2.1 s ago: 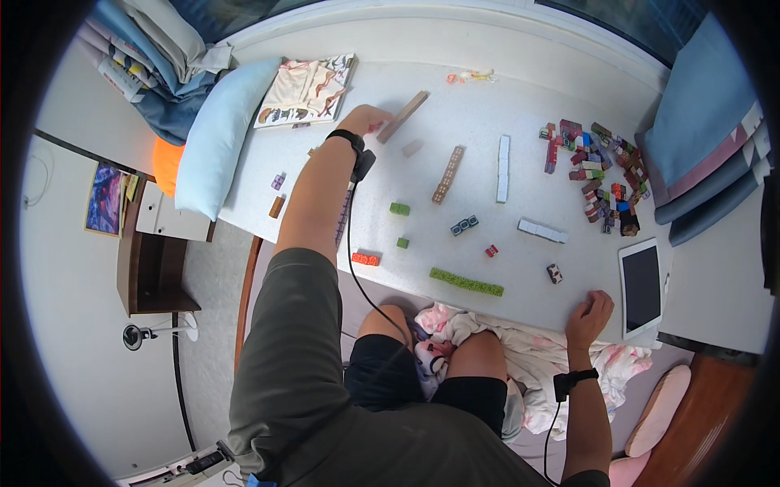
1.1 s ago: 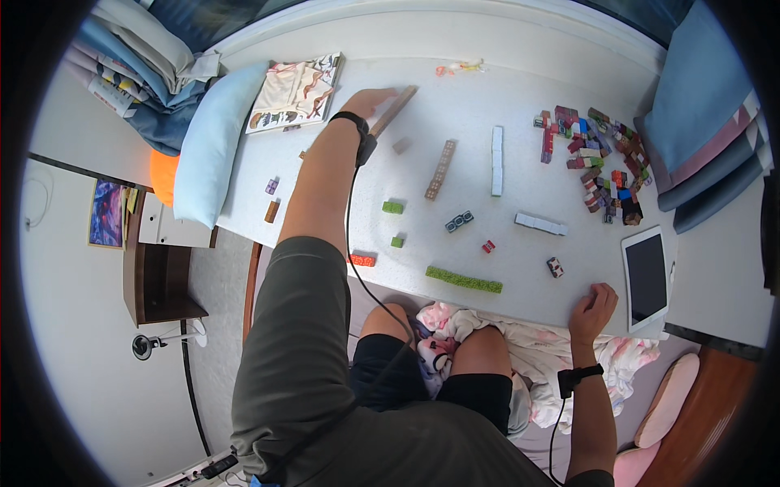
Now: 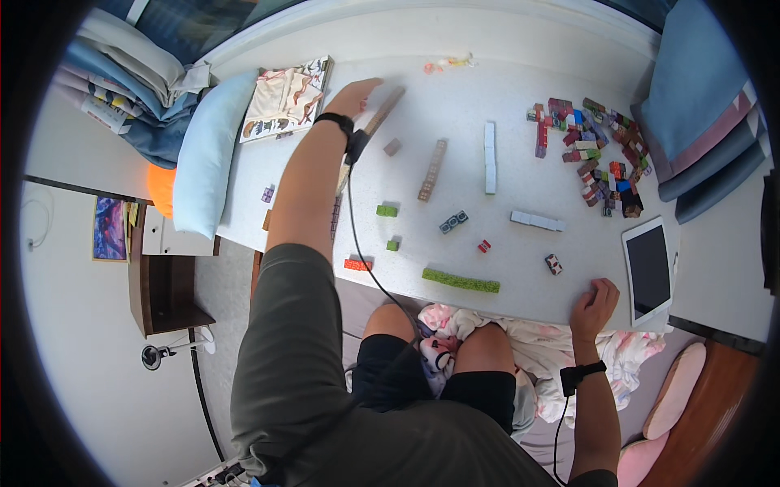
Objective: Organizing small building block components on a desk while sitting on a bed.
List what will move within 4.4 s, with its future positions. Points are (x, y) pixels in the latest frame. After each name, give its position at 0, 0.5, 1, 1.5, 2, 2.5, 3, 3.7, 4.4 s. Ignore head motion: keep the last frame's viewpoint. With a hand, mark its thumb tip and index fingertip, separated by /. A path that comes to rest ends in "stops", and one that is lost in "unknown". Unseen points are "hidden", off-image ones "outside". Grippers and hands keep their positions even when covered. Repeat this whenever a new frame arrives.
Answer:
long tan block strip: (384, 110) (384, 109) (383, 99) (389, 91) (387, 102) (426, 121) (410, 109) (407, 111) (405, 113)
left hand: (384, 79)/(372, 91) (388, 118)/(373, 109) (390, 105)/(379, 101) (398, 94)/(385, 93) (378, 102)/(378, 99) (416, 119)/(426, 107) (391, 126)/(387, 108) (383, 128)/(380, 115) (378, 133)/(379, 113)

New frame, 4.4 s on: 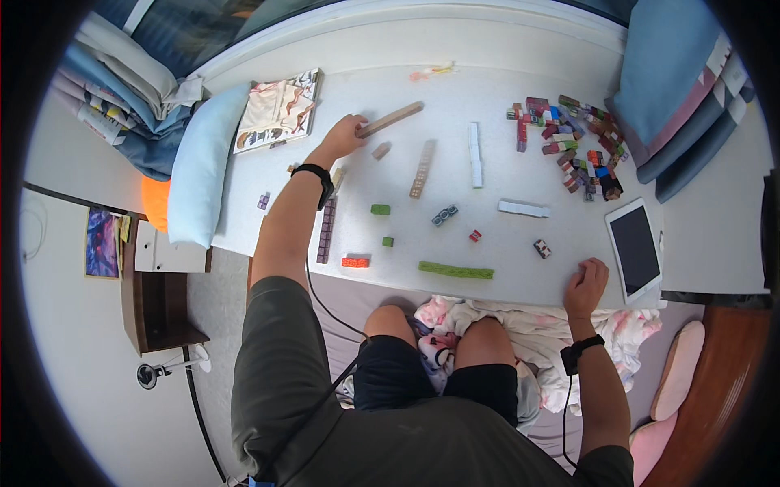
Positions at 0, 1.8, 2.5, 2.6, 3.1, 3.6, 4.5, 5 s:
long tan block strip: (390, 119) (369, 119) (369, 119) (369, 119) (369, 119) (369, 119) (369, 119) (361, 124)
small brown block piece: hidden hidden hidden hidden hidden (394, 129) (336, 151) (337, 148)
left hand: (364, 141)/(365, 122) (559, 204)/(576, 180) (601, 160)/(600, 151) (598, 161)/(597, 153) (582, 120)/(588, 114) (388, 143)/(391, 118) (335, 153)/(331, 143) (341, 151)/(336, 141)
right hand: (582, 272)/(583, 265) (568, 271)/(572, 263) (564, 271)/(570, 261) (565, 271)/(571, 261) (570, 273)/(574, 264) (575, 267)/(578, 259) stops

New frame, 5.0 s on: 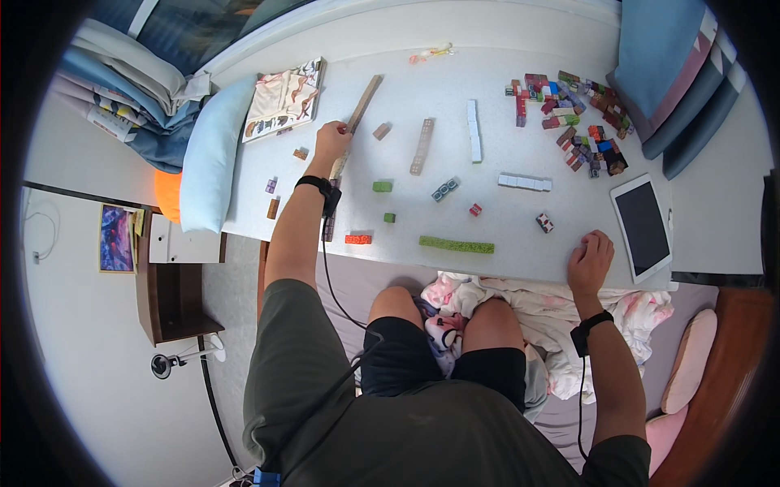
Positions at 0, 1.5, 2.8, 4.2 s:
long tan block strip: (363, 105) (344, 92) (338, 461) (366, 465)
left hand: (349, 134)/(344, 125) (347, 88)/(333, 91) (374, 355)/(374, 327) (387, 378)/(379, 357)
right hand: (585, 248)/(586, 241) (585, 246)/(586, 240) (397, 369)/(404, 332) (394, 391)/(398, 365)

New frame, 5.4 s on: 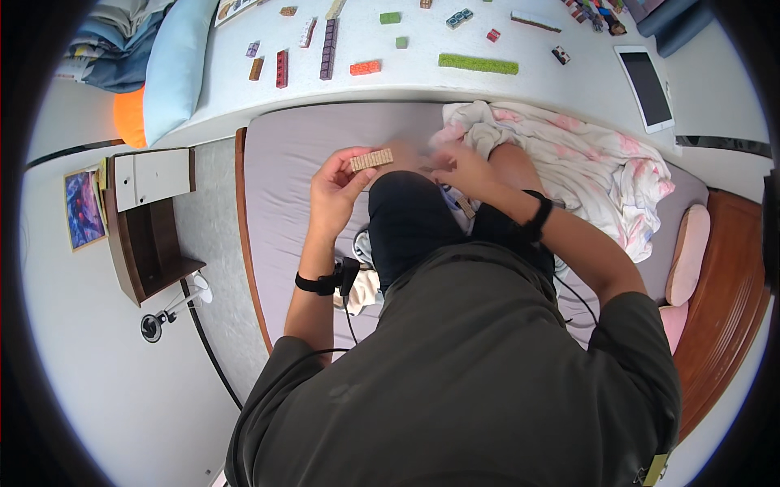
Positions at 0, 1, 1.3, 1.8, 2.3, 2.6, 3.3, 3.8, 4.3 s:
long tan block strip: (370, 159) (452, 167) (456, 169) (399, 159) (386, 165) (418, 163) (428, 166) (428, 158) (427, 153)
left hand: (371, 170)/(370, 149) (441, 183)/(434, 158) (442, 184)/(440, 156) (404, 178)/(398, 160) (396, 180)/(389, 160) (440, 180)/(434, 155) (447, 176)/(457, 157) (458, 177)/(455, 152) (451, 167)/(445, 135)
right hand: (434, 175)/(434, 163) (476, 180)/(474, 152) (476, 178)/(479, 150) (454, 181)/(461, 171) (462, 198)/(465, 185) (465, 181)/(462, 157) (488, 183)/(480, 152) (484, 182)/(486, 153) (483, 165)/(487, 139)

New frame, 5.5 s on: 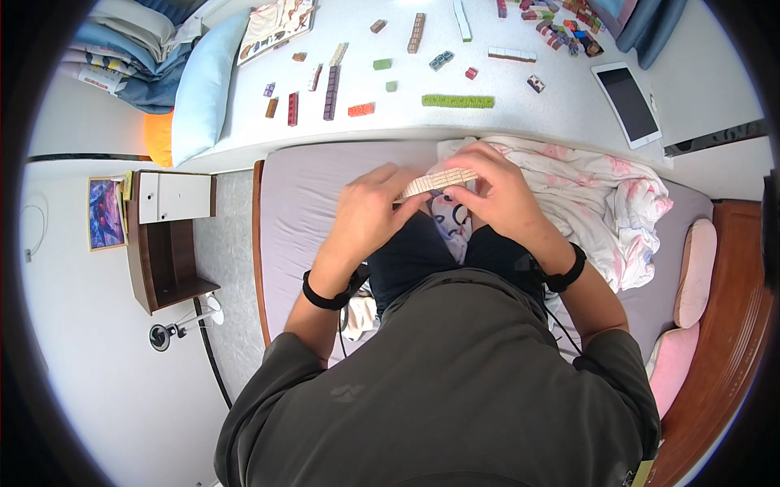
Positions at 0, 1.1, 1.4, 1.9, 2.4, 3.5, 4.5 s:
long tan block strip: (427, 184) (417, 179) (426, 181) (424, 185) (426, 180) (427, 180) (372, 79)
left hand: (420, 196)/(423, 172) (423, 188)/(425, 160) (423, 193)/(428, 168) (425, 195)/(432, 170) (423, 193)/(430, 166) (419, 195)/(427, 167) (381, 87)/(381, 87)
right hand: (453, 188)/(449, 165) (450, 191)/(447, 164) (450, 187)/(444, 162) (448, 185)/(454, 163) (440, 192)/(458, 172) (456, 180)/(460, 157) (538, 114)/(544, 97)

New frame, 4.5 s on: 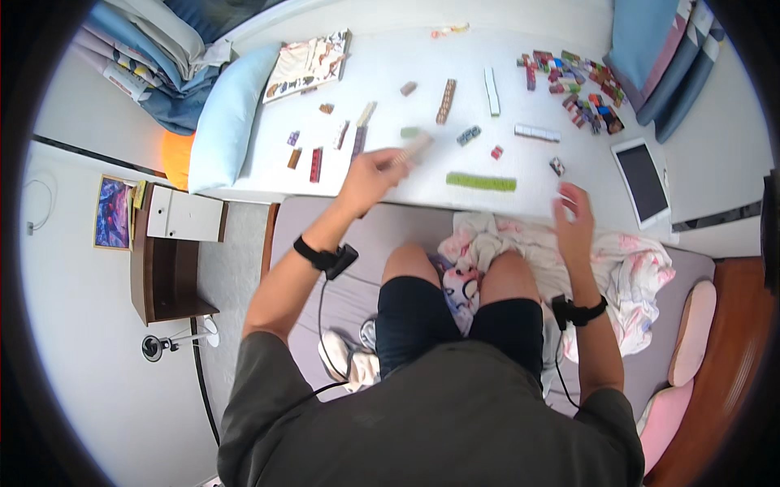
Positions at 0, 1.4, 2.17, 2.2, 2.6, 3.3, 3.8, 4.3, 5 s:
long tan block strip: (402, 161) (391, 54) stops
small dark gray block: hidden hidden hidden hidden hidden hidden hidden (521, 67) (484, 61)
left hand: (409, 166)/(408, 164) (398, 63)/(388, 45) (470, 96)/(464, 66) (482, 107)/(478, 76) (544, 161)/(548, 138) (535, 131)/(520, 116) (494, 99)/(477, 75) (524, 72)/(518, 50) (486, 66)/(485, 56)
right hand: (556, 202)/(564, 185) (650, 249)/(642, 266) (618, 186)/(631, 170) (617, 184)/(630, 168) (598, 214)/(598, 186) (597, 220)/(597, 192) unknown

